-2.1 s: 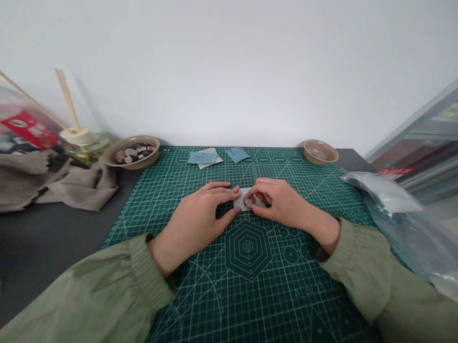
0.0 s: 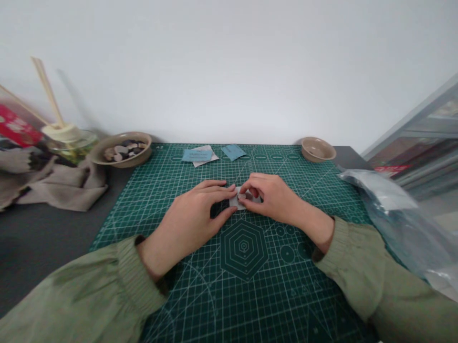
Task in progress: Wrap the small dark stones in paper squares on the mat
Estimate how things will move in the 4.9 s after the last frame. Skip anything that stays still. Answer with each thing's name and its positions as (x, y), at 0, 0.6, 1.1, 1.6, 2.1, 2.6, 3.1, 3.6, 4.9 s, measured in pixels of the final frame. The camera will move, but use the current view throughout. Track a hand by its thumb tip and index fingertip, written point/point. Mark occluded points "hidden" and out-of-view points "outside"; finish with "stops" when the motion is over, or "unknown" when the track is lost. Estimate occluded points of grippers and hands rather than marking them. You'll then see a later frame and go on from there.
small dark brown stone: (243, 196) (250, 199) (249, 196) (250, 198) (252, 193) (244, 193) (241, 201) stops
right hand: (244, 201)/(245, 197) (248, 203)/(249, 200) (250, 201)/(250, 197) (249, 201)/(250, 198) (250, 198)/(251, 196) (245, 199)/(246, 195) (243, 204)/(241, 201) (244, 207)/(244, 193) (247, 210)/(243, 194)

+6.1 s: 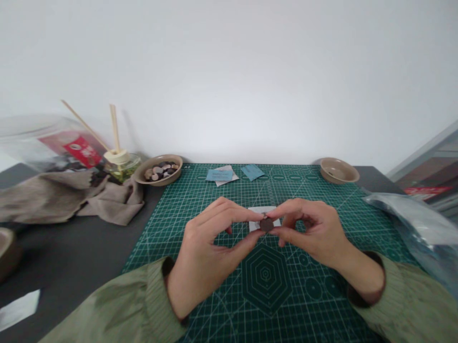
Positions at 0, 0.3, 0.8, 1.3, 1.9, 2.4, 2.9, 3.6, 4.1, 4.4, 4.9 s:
small dark brown stone: (266, 225) (266, 224) (268, 216) (266, 217) (266, 219) (265, 221) (277, 194) (280, 190) (279, 191) stops
white sandpaper square with blue back: (264, 217) (264, 217) (264, 217) (265, 221) (265, 221) (264, 222) (267, 222) (264, 206) (266, 220) (263, 209) (264, 213)
left hand: (260, 229)/(263, 223) (260, 228)/(264, 220) (255, 234)/(259, 213) (255, 234)/(259, 215) (255, 234)/(260, 214) (253, 228)/(259, 214) (255, 218)/(255, 207) (249, 206)/(247, 202) (248, 231)/(251, 224) (243, 207)/(251, 205) (240, 219)/(254, 220)
right hand: (271, 237)/(269, 218) (269, 239)/(268, 219) (274, 220)/(269, 215) (269, 223)/(262, 214) (266, 224)/(266, 217) (267, 225)/(266, 220) (278, 197)/(278, 195) stops

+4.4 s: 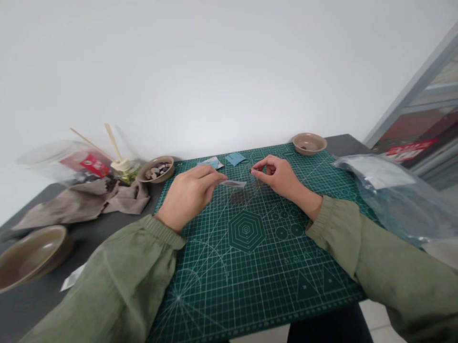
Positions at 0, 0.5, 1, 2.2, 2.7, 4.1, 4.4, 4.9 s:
small dark brown stone: (253, 170) (253, 172) (253, 169) (246, 193) (248, 188) (234, 185) stops
white sandpaper square with blue back: (235, 184) (239, 187) (238, 178) (244, 191) (245, 191) (236, 191) stops
left hand: (222, 186)/(230, 184) (223, 196)/(235, 195) (229, 180)/(232, 179) (238, 197)/(243, 190) (237, 198)/(244, 190) (233, 191)/(232, 185) stops
right hand: (253, 173)/(254, 171) (252, 174)/(254, 172) (253, 172)/(254, 170) (247, 196)/(246, 193) (247, 192)/(248, 190) (239, 189)/(238, 180) (239, 193)/(239, 182) (239, 194)/(239, 183)

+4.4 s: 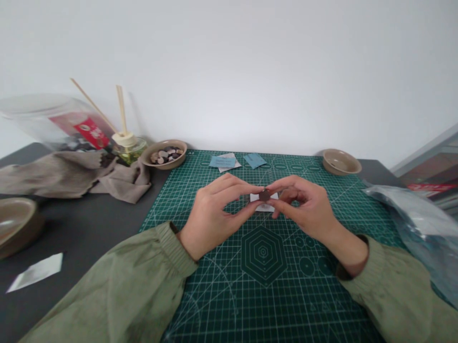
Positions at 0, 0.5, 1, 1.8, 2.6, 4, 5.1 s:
small dark brown stone: (264, 195) (265, 197) (265, 197) (275, 180) (279, 175) (281, 173) (283, 174)
left hand: (260, 203)/(265, 193) (262, 203)/(264, 195) (261, 202)/(267, 195) (256, 213)/(259, 188) (246, 205)/(263, 197) (259, 197)/(260, 197) (252, 208)/(261, 214)
right hand: (267, 205)/(269, 192) (267, 207)/(269, 193) (267, 206)/(268, 194) (275, 188)/(275, 178) (279, 181)/(281, 173) stops

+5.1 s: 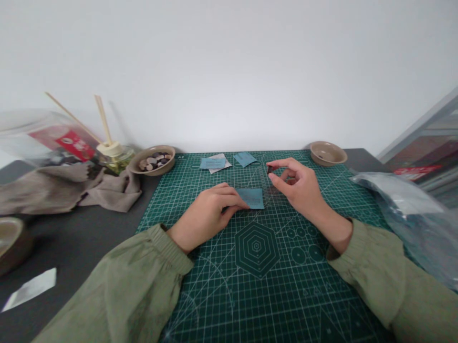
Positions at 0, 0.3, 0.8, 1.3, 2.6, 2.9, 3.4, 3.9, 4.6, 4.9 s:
small dark brown stone: (270, 170) (271, 169) (271, 169) (268, 174) (257, 199) (256, 199) (257, 201) (259, 201) (255, 203) (252, 201)
white sandpaper square with blue back: (250, 198) (239, 178) (231, 174) (251, 196) (253, 201) stops
left hand: (243, 206)/(252, 210) (233, 181)/(234, 175) (224, 171)/(221, 166) (247, 208)/(252, 207) (246, 210)/(254, 201) stops
right hand: (270, 176)/(268, 167) (271, 175)/(270, 166) (271, 176)/(269, 167) (268, 180)/(268, 172) (258, 203)/(258, 197) (256, 203)/(257, 198) stops

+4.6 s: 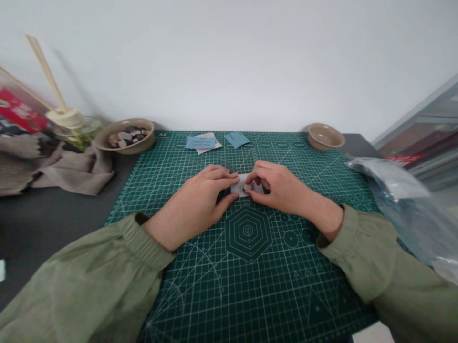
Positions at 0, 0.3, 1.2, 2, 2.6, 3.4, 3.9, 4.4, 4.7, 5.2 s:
small dark brown stone: (248, 187) (244, 184) (248, 187) (249, 186) (248, 182) (246, 183) (244, 187) (251, 187) (242, 183) (244, 177)
left hand: (239, 193)/(247, 181) (239, 194)/(247, 181) (239, 194)/(246, 180) (237, 194)/(245, 180) (238, 194)/(245, 180) (238, 194)/(246, 180) (239, 194)/(245, 180) (238, 193)/(245, 180) (240, 195)/(246, 181) (244, 185)/(243, 176)
right hand: (249, 190)/(249, 186) (248, 187)/(247, 184) (250, 190)/(249, 186) (250, 189)/(251, 185) (249, 187)/(250, 183) (247, 187)/(249, 185) (247, 190)/(248, 186) (250, 189)/(251, 186) (244, 187)/(244, 182) (249, 188)/(248, 174)

